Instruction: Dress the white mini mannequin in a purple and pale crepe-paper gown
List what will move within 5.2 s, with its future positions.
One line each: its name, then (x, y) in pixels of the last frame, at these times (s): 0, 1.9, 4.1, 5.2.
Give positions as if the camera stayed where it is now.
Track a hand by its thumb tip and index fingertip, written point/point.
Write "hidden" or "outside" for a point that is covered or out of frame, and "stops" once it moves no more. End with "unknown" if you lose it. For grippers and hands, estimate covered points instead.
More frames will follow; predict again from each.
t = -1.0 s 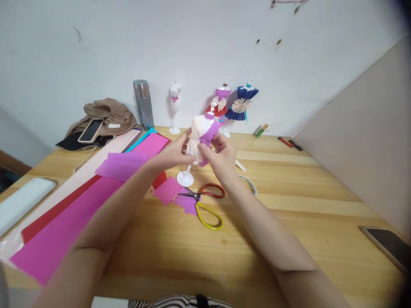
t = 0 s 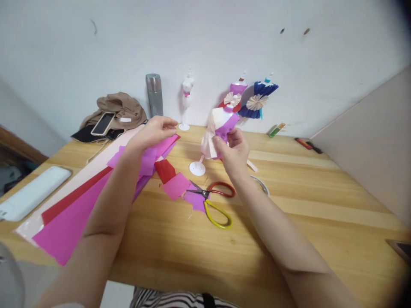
white mini mannequin in purple crepe paper: (218, 134) (201, 153) (197, 161) (197, 161)
pale crepe-paper strip: (252, 166) (252, 166) (193, 138) (217, 140)
left hand: (177, 134)/(180, 125) (161, 104)/(161, 94) unknown
right hand: (214, 137)/(220, 133) (198, 151)/(196, 152) (209, 151)/(210, 144) (214, 145)/(219, 147)

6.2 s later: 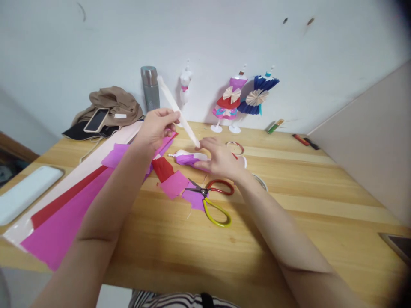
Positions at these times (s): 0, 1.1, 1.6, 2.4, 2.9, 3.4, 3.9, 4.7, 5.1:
pale crepe-paper strip: (179, 114) (174, 109) (167, 120) (184, 171) (180, 176) (180, 177) (189, 179) (193, 157) (193, 159)
left hand: (180, 115)/(178, 121) (176, 112)/(173, 117) (167, 119)/(166, 119) (168, 159)/(164, 159) (171, 171)/(176, 178) (179, 171)/(181, 176) (186, 177)/(181, 180) (189, 170)/(188, 175) (190, 172)/(187, 177)
right hand: (193, 163)/(196, 152) (190, 162)/(190, 159) (192, 160)/(194, 158) (195, 158)/(196, 156) (192, 162)/(192, 159) (193, 161)/(192, 159) (193, 164)/(192, 162) (194, 168)/(192, 171) (196, 152)/(198, 155)

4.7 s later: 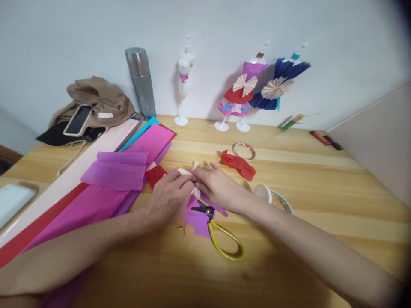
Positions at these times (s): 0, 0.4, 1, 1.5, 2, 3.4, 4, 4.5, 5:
left hand: (189, 187)/(188, 192) (191, 188)/(187, 195) (191, 185)/(189, 192) (187, 176)/(187, 183) (187, 173)/(187, 179) (190, 171)/(190, 178) (188, 175)/(189, 182) stops
right hand: (196, 182)/(194, 185) (197, 160)/(200, 163) (195, 160)/(196, 161) (196, 164)/(199, 164) (195, 164)/(199, 167) (198, 160)/(204, 163) (199, 159)/(204, 160) (195, 155)/(201, 158) (197, 155)/(200, 160)

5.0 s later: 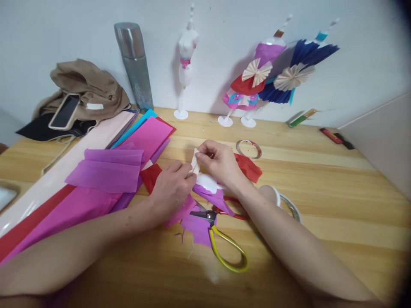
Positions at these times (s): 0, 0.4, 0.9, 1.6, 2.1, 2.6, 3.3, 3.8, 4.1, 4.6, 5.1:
pale crepe-paper strip: (195, 162) (195, 161) (196, 160) (195, 164) (195, 165) (195, 165) (196, 161) (199, 172) stops
left hand: (190, 177)/(189, 184) (188, 180)/(189, 187) (191, 182)/(190, 187) (190, 182)/(191, 188) (190, 186)/(191, 187) (189, 183)/(190, 187) (191, 181)/(192, 180) (189, 179)/(195, 173) (190, 180)/(198, 173) (188, 180)/(192, 180) (189, 180)/(191, 179)
right hand: (198, 153)/(201, 159) (197, 153)/(200, 156) (198, 149)/(203, 153) (193, 157)/(195, 158) (193, 153)/(196, 155) (194, 154)/(198, 156) (192, 158)/(194, 157) (192, 160)/(196, 160) (195, 156)/(199, 156) (196, 156)/(200, 156) (194, 158)/(197, 158)

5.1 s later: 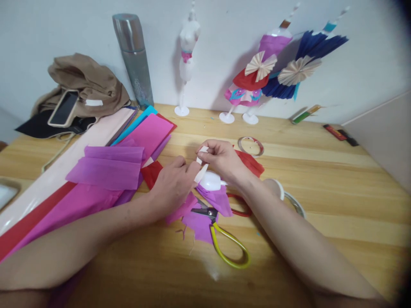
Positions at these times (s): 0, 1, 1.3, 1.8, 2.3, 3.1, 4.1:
pale crepe-paper strip: (202, 170) (202, 172) (202, 158) (199, 158) (199, 175) (200, 177) (199, 180)
left hand: (190, 177)/(192, 176) (193, 177)/(194, 173) (194, 177)/(195, 172) (193, 178)/(194, 174) (193, 178)/(196, 172) (194, 177)/(197, 169) (192, 177)/(204, 159)
right hand: (196, 155)/(198, 155) (196, 156)/(201, 155) (202, 150)/(203, 147) (202, 153)/(195, 148) (195, 165)/(193, 169) (197, 169)/(196, 174) (198, 173)/(194, 176)

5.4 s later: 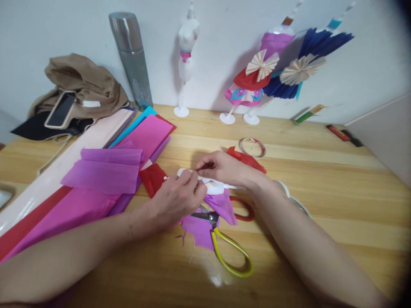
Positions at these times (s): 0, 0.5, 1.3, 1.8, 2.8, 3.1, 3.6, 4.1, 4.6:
pale crepe-paper strip: (202, 178) (202, 177) (208, 168) (205, 170) (198, 167) (202, 174) (201, 174) (203, 174) (199, 171)
right hand: (200, 173)/(196, 175) (202, 173)/(199, 178) (215, 166)/(203, 165) (212, 165)/(199, 168) (198, 157)/(191, 162) (198, 171)/(195, 176) stops

